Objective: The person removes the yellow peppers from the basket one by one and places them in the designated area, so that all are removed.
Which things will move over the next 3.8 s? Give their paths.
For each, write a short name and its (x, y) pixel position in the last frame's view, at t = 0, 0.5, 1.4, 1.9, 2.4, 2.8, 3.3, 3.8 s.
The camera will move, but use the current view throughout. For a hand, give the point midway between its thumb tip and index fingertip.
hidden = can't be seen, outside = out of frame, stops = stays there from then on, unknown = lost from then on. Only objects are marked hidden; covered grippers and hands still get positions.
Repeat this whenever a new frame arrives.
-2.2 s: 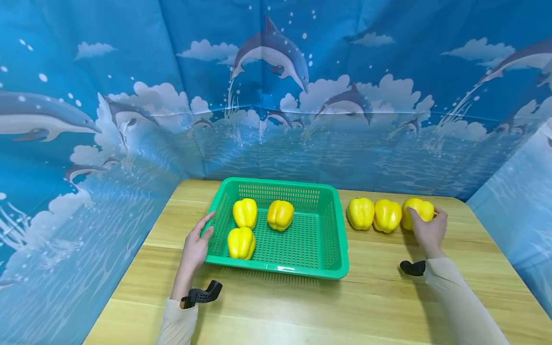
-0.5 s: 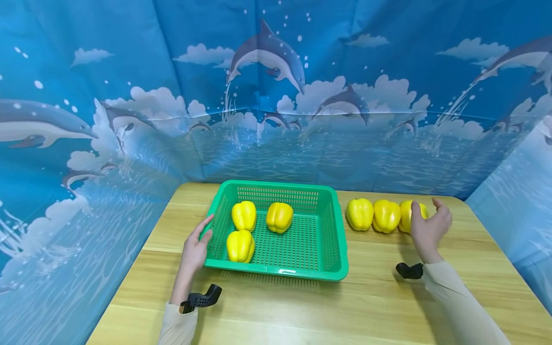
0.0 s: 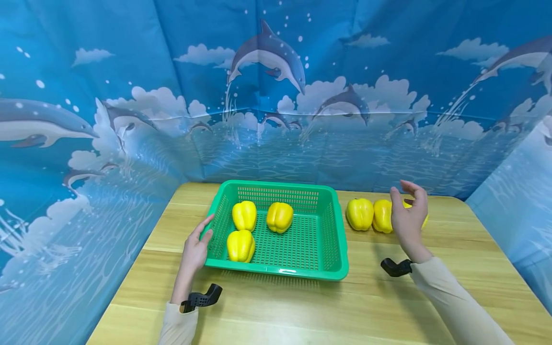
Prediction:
right hand: (406, 185) (372, 184) (307, 196) (287, 205) (286, 207) stops

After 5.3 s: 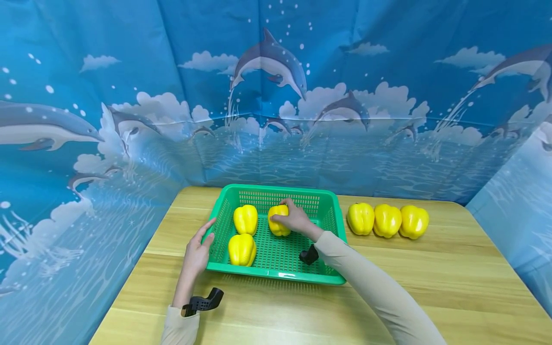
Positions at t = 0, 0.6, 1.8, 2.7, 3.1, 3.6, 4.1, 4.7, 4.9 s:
yellow bell pepper: (279, 220) (279, 216) (287, 205) (337, 212) (361, 223) (371, 241) (370, 251) stops
right hand: (284, 212) (285, 207) (294, 196) (345, 203) (370, 214) (380, 233) (379, 242) stops

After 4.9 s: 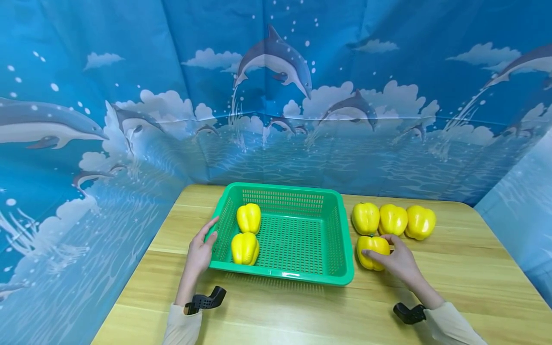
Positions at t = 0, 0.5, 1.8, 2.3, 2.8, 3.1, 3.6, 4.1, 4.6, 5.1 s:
right hand: (382, 245) (383, 243) (394, 229) (371, 214) (323, 199) (293, 205) (266, 225) (257, 232) (254, 243) (251, 239)

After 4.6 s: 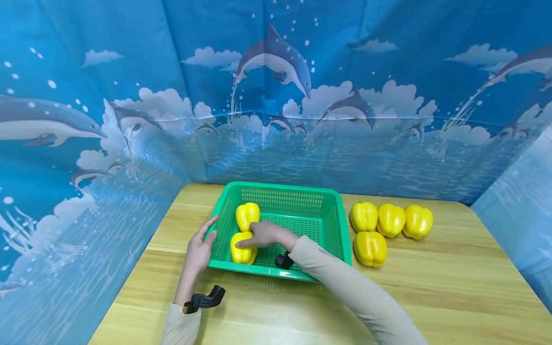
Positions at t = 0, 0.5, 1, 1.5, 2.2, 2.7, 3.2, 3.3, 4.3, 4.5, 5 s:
yellow bell pepper: (243, 248) (243, 248) (243, 248) (248, 249) (252, 247) (254, 239) (259, 229) (262, 226) (289, 212) (299, 213) (337, 215)
right hand: (253, 242) (250, 238) (248, 239) (252, 242) (255, 239) (258, 232) (264, 221) (267, 218) (295, 203) (306, 203) (344, 203)

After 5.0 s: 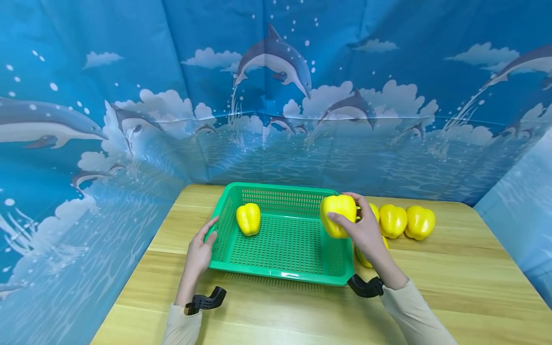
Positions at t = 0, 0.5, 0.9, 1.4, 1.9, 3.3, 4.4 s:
yellow bell pepper: (338, 216) (377, 220) (401, 229) (411, 241) (406, 246) (402, 252) (401, 252)
right hand: (345, 204) (389, 209) (414, 220) (424, 234) (422, 238) (418, 245) (414, 230)

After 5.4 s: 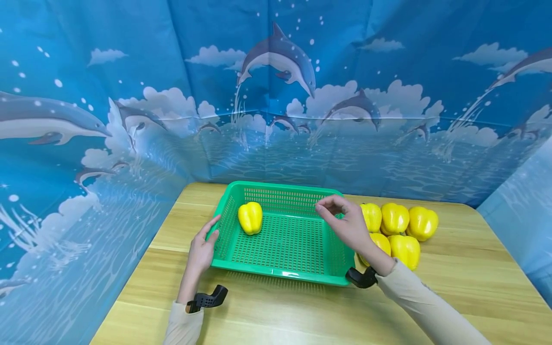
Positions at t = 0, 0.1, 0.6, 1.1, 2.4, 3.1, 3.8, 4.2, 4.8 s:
yellow bell pepper: (250, 218) (250, 218) (250, 218) (250, 218) (249, 218) (249, 220) (251, 219) (252, 213) (259, 205)
right hand: (325, 208) (317, 207) (286, 203) (265, 208) (254, 212) (256, 215) (258, 214) (260, 206) (267, 198)

